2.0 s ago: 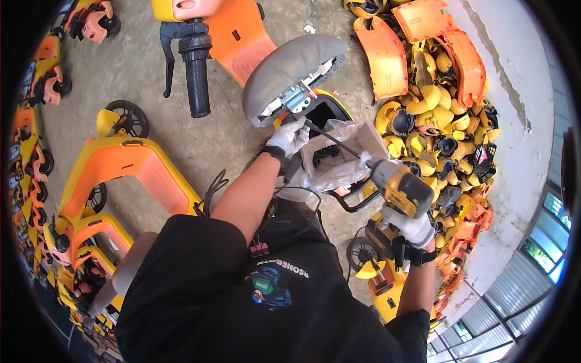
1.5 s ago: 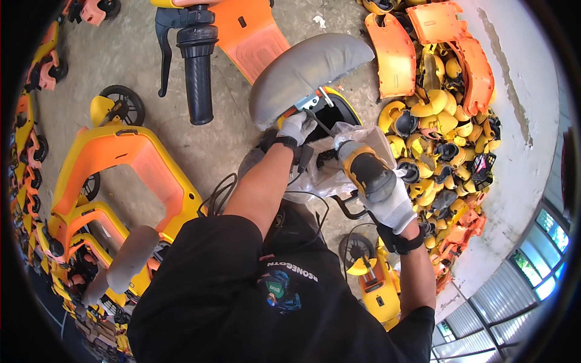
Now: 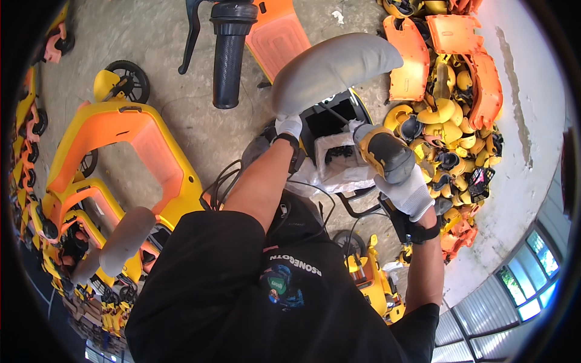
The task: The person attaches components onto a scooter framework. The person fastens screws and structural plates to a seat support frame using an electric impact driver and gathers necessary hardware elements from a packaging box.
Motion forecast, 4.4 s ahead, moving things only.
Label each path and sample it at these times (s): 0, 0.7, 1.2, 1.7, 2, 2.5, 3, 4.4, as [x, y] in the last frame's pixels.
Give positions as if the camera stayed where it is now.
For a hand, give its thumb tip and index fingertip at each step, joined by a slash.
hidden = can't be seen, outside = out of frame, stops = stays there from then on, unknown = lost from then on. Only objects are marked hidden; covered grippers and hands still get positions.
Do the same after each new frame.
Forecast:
yellow and black impact driver: [385, 154] [381, 155] [386, 152] [379, 142] [379, 135] [372, 133] [376, 129] [394, 149]
right hand: [379, 175]/[382, 152] [375, 178]/[383, 158] [378, 177]/[384, 152] [379, 165]/[383, 149] [378, 161]/[381, 143] [371, 155]/[375, 142] [373, 155]/[374, 143] [389, 175]/[391, 146]

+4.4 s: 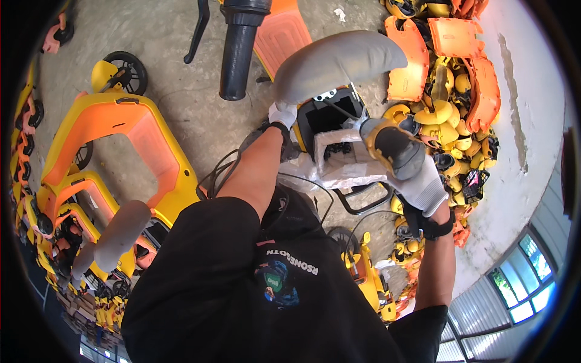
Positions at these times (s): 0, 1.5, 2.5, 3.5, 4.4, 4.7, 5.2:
yellow and black impact driver: [394, 149] [387, 119] [380, 125] [373, 134] [376, 281] [295, 276] [271, 259]
plastic-lined cardboard box of screws: [345, 157] [345, 157] [345, 157] [345, 157] [374, 165] [370, 169] [363, 130]
left hand: [294, 99]/[288, 98] [293, 103]/[290, 102] [290, 97]/[287, 97] [292, 98]/[288, 98] [329, 138]/[325, 132] [321, 133]/[318, 132] [305, 98]/[300, 84]
right hand: [388, 174]/[391, 146] [387, 144]/[389, 121] [380, 146]/[383, 128] [386, 149]/[383, 127] [359, 279]/[371, 274] [282, 274]/[284, 274] [260, 256]/[258, 255]

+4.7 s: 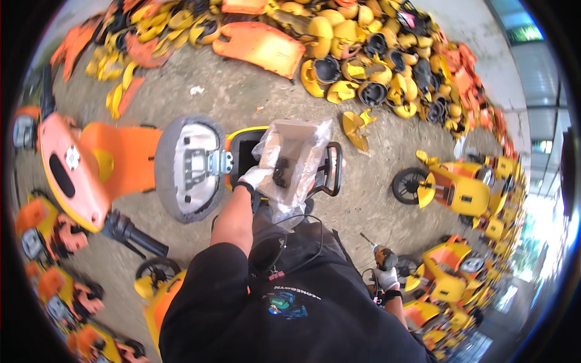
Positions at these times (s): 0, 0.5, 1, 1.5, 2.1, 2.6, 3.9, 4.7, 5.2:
yellow and black impact driver: [384, 260] [363, 264] [367, 252] [354, 276] [361, 284] hidden hidden [486, 222] [494, 209]
plastic-lined cardboard box of screws: [292, 162] [264, 143] [363, 124] [479, 198] [491, 242] [490, 250] [502, 229] [503, 217] [502, 202]
left hand: [272, 168]/[272, 168] [234, 169]/[223, 166] [294, 128]/[286, 124] [436, 170]/[434, 164] [460, 216]/[458, 216] [466, 226]/[463, 226] [480, 226]/[476, 225] [483, 212]/[480, 211] [490, 202]/[488, 202]
right hand: [373, 270]/[375, 268] [352, 273]/[352, 273] [363, 263]/[361, 263] [345, 278]/[345, 278] [361, 279]/[353, 282] [388, 282]/[383, 284] [448, 250]/[446, 250] [485, 223]/[483, 222] [491, 209]/[489, 207]

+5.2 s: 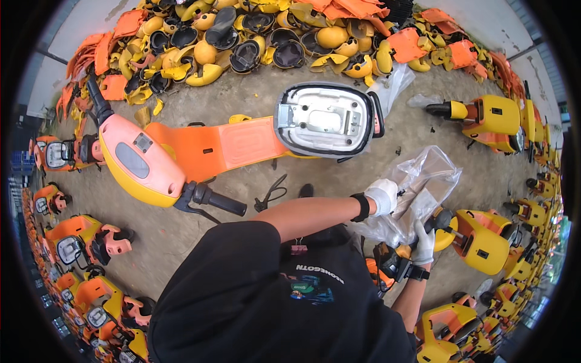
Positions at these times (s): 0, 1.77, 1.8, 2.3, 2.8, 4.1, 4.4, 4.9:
yellow and black impact driver: [438, 221] [441, 162] [441, 163] [447, 167] [446, 152] [433, 231] [439, 231] [439, 247]
plastic-lined cardboard box of screws: [418, 193] [427, 144] [427, 144] [432, 144] [420, 114] [249, 125] stops
left hand: [393, 198]/[387, 198] [410, 163]/[391, 139] [410, 164]/[392, 140] [425, 164]/[395, 140] [390, 130]/[371, 109] [245, 155]/[240, 155] [257, 153]/[250, 153] [261, 153]/[256, 155]
right hand: [417, 222]/[420, 214] [428, 173]/[425, 161] [428, 172]/[424, 160] [430, 178]/[428, 168] [444, 159]/[434, 158] [426, 245]/[428, 242] [427, 248]/[430, 248] [424, 263]/[427, 262]

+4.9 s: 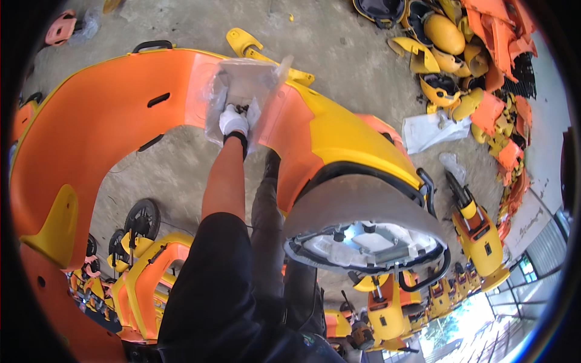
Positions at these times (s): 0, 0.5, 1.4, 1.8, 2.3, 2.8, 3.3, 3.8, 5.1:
yellow and black impact driver: [361, 334] [358, 322] [337, 285] [326, 311] [334, 308] [356, 295] [402, 315] [459, 311] [460, 304]
gray scooter seat with white underside: [365, 229] [365, 229] [372, 230] [358, 203] [365, 211] [422, 216] [391, 220] [385, 295] [385, 265]
left hand: [244, 113]/[236, 112] [222, 104]/[219, 104] [427, 210]/[441, 186] [410, 203]/[412, 179] [410, 215]/[407, 185] [478, 269]/[442, 222] [325, 286]/[322, 278] [302, 274]/[320, 270] [312, 264]/[288, 252]
right hand: [343, 338]/[345, 338] [343, 328]/[347, 322] [325, 292]/[324, 294] [314, 313]/[317, 310] [322, 312]/[327, 307] [344, 301]/[344, 300] [384, 320]/[393, 313] [432, 321]/[463, 304] [429, 320]/[453, 297]

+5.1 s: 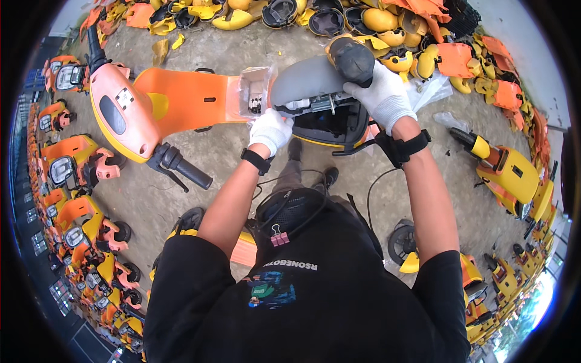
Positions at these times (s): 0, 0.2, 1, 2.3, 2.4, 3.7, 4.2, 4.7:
yellow and black impact driver: [350, 61] [351, 59] [365, 60] [356, 64] [355, 63] [347, 55] [345, 53] [352, 58]
gray scooter seat with white underside: [313, 85] [310, 85] [310, 80] [312, 81] [312, 81] [310, 85] [321, 83] [326, 85]
left hand: [287, 117]/[276, 120] [292, 126]/[281, 130] [326, 121]/[323, 114] [325, 117]/[327, 118] [326, 117]/[328, 117] [334, 142]/[329, 141] [318, 91]/[317, 53] [320, 89]/[327, 56]

